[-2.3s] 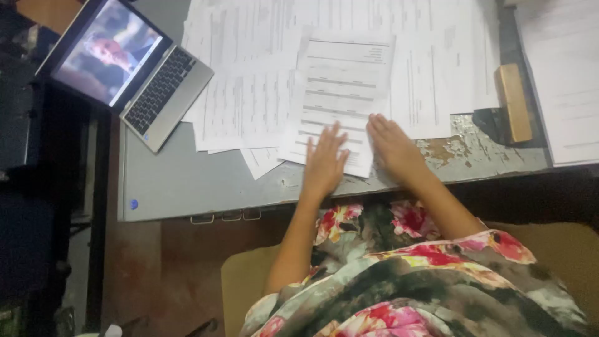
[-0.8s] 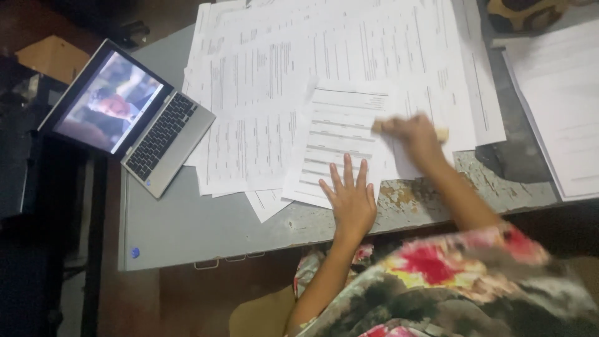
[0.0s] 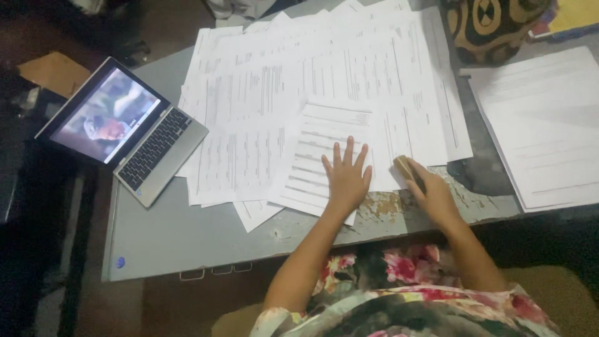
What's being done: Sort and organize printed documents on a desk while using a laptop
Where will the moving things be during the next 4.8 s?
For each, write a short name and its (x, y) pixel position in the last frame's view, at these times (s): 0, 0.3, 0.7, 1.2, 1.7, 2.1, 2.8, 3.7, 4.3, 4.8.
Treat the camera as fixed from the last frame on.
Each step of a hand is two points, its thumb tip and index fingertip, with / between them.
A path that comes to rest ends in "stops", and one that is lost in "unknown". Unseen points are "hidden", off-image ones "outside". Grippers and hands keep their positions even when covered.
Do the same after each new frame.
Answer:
folded printed form: (321, 159) (330, 148) (333, 149) (335, 146) (333, 147) (330, 146) (331, 147) (329, 147) (328, 151) (336, 158)
wooden block: (412, 176) (408, 176) (400, 168) (360, 108) (354, 102) (379, 182) (391, 195) (348, 91) (389, 181) (420, 160)
left hand: (371, 168)/(366, 147) (372, 141)/(361, 125) (375, 155)/(366, 135) (363, 159)/(359, 143) (364, 159)/(358, 139) (364, 156)/(359, 136) (372, 158)/(365, 137) (363, 159)/(356, 138) (367, 158)/(358, 135) (397, 208)/(372, 170)
right hand: (407, 183)/(406, 158) (408, 185)/(406, 159) (393, 175)/(384, 151) (362, 111)/(350, 98) (359, 103)/(349, 98) (382, 192)/(369, 176) (396, 209)/(381, 188) (348, 93)/(340, 85) (395, 198)/(382, 177) (425, 175)/(410, 150)

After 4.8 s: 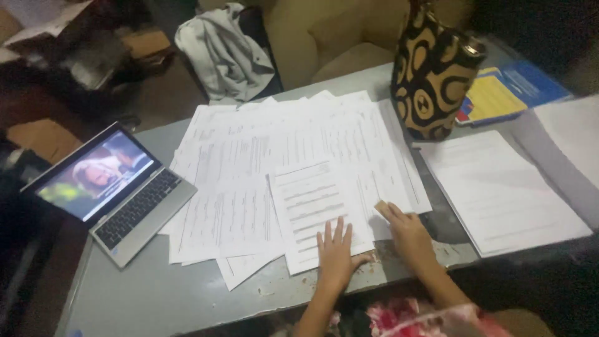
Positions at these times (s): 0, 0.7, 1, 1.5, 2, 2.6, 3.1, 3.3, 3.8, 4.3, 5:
folded printed form: (317, 213) (319, 217) (318, 227) (313, 243) (328, 227) (369, 201) (366, 201) (362, 200) (358, 201) (365, 201) (364, 203)
wooden block: (389, 213) (391, 221) (391, 221) (391, 221) (402, 216) (388, 227) (333, 216) (320, 197) (328, 226) (326, 196) (376, 192)
left hand: (374, 258)/(350, 224) (339, 262)/(344, 256) (323, 304)/(322, 283) (310, 316)/(304, 305) (298, 274)/(310, 277) (340, 251)/(344, 242) (346, 264)/(343, 249) (346, 263)/(344, 246) (344, 272)/(342, 254) (344, 268)/(342, 258) (346, 260)/(344, 244)
right hand: (395, 227)/(380, 205) (395, 260)/(380, 278) (374, 277)/(373, 290) (362, 266)/(359, 249) (415, 244)/(406, 213) (391, 234)/(386, 230) (331, 225)/(325, 218) (319, 202)/(313, 195) (327, 231)/(318, 227) (331, 199)/(324, 188) (377, 198)/(378, 188)

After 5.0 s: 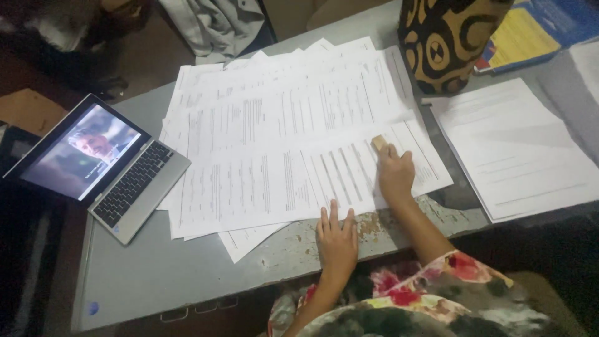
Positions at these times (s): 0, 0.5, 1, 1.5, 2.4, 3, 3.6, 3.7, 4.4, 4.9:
folded printed form: (373, 167) (375, 174) (377, 173) (257, 205) outside (564, 165) (569, 180) (456, 201) stops
wooden block: (385, 153) (392, 172) (379, 192) (378, 187) (381, 191) (381, 191) (381, 191) (381, 191) (456, 162) (468, 169)
left hand: (355, 227)/(352, 211) (348, 221)/(327, 205) (331, 201)/(320, 195) (215, 270)/(219, 268) (281, 249)/(288, 235) (273, 257)/(277, 242) (273, 261)/(278, 246) (272, 260)/(276, 244) (253, 258)/(242, 248) (292, 243)/(279, 230)
right hand: (386, 159)/(387, 149) (394, 180)/(395, 168) (382, 203)/(377, 187) (382, 200)/(356, 172) (550, 197)/(569, 182) (532, 191)/(547, 182) (533, 191)/outside (525, 189)/outside (424, 178)/(423, 170) (362, 220)/(364, 195)

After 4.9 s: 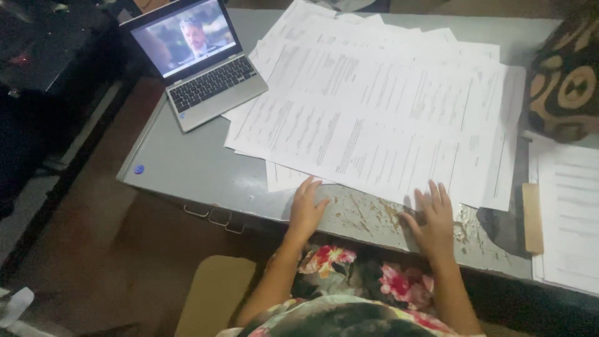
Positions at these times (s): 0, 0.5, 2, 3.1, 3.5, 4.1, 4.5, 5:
large printed sheet: (370, 117) (363, 116) (377, 193) (366, 192) (364, 193) (360, 190) (363, 191) (365, 190)
left hand: (327, 199)/(321, 182) (338, 206)/(331, 181) (219, 180)/(258, 173) (249, 200)/(252, 193) (246, 200)/(249, 192) (252, 214)/(246, 199) (252, 235)/(245, 214) (252, 233)/(242, 213)
right hand: (400, 213)/(416, 191) (387, 207)/(409, 182) (503, 297)/(488, 287) (506, 279)/(512, 293) (502, 281)/(509, 289) (488, 283)/(497, 288) (493, 284)/(505, 285) (492, 285)/(505, 285)

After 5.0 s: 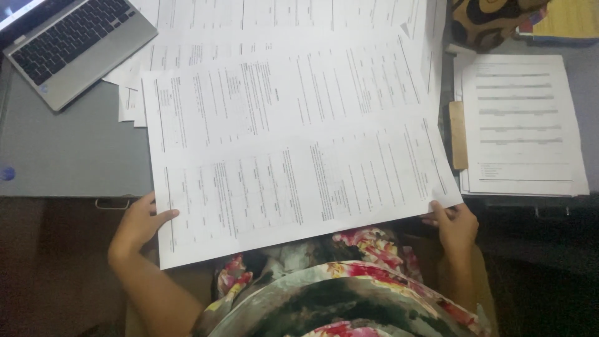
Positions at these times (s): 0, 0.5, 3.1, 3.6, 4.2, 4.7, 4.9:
large printed sheet: (296, 139) (296, 138) (309, 129) (320, 121) (326, 126) stops
left hand: (180, 214)/(164, 194) (180, 213)/(163, 193) (178, 192)/(177, 187) (389, 169)/(377, 169) (378, 172)/(369, 172) (373, 232)/(371, 194) (371, 216)/(372, 195)

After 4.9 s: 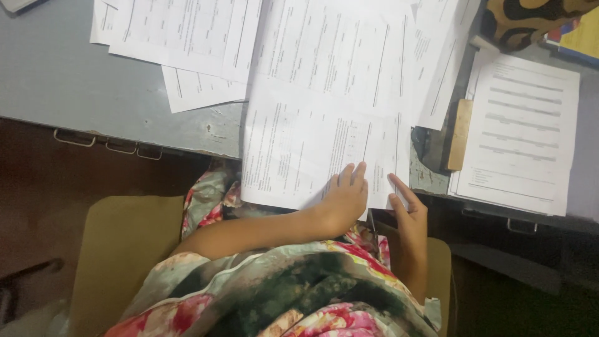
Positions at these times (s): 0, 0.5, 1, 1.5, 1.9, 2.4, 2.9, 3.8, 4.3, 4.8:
large printed sheet: (328, 101) (329, 103) (329, 103) (330, 101) (330, 101) (337, 93) (310, 80) (320, 66) (310, 86) (310, 84)
left hand: (358, 203)/(363, 181) (353, 203)/(363, 182) (349, 208)/(366, 180) (333, 223)/(356, 150) (338, 218)/(361, 168) (367, 204)/(372, 174) (313, 142)/(344, 113) (314, 174)/(318, 169) (304, 211)/(315, 205) (298, 213)/(308, 209)
right hand: (392, 195)/(393, 176) (392, 196)/(392, 176) (391, 195)/(392, 175) (390, 195)/(390, 175) (389, 194)/(390, 174) (386, 193)/(402, 171) (412, 202)/(420, 172) (340, 176)/(323, 174) (320, 174)/(331, 176) (320, 173)/(329, 177)

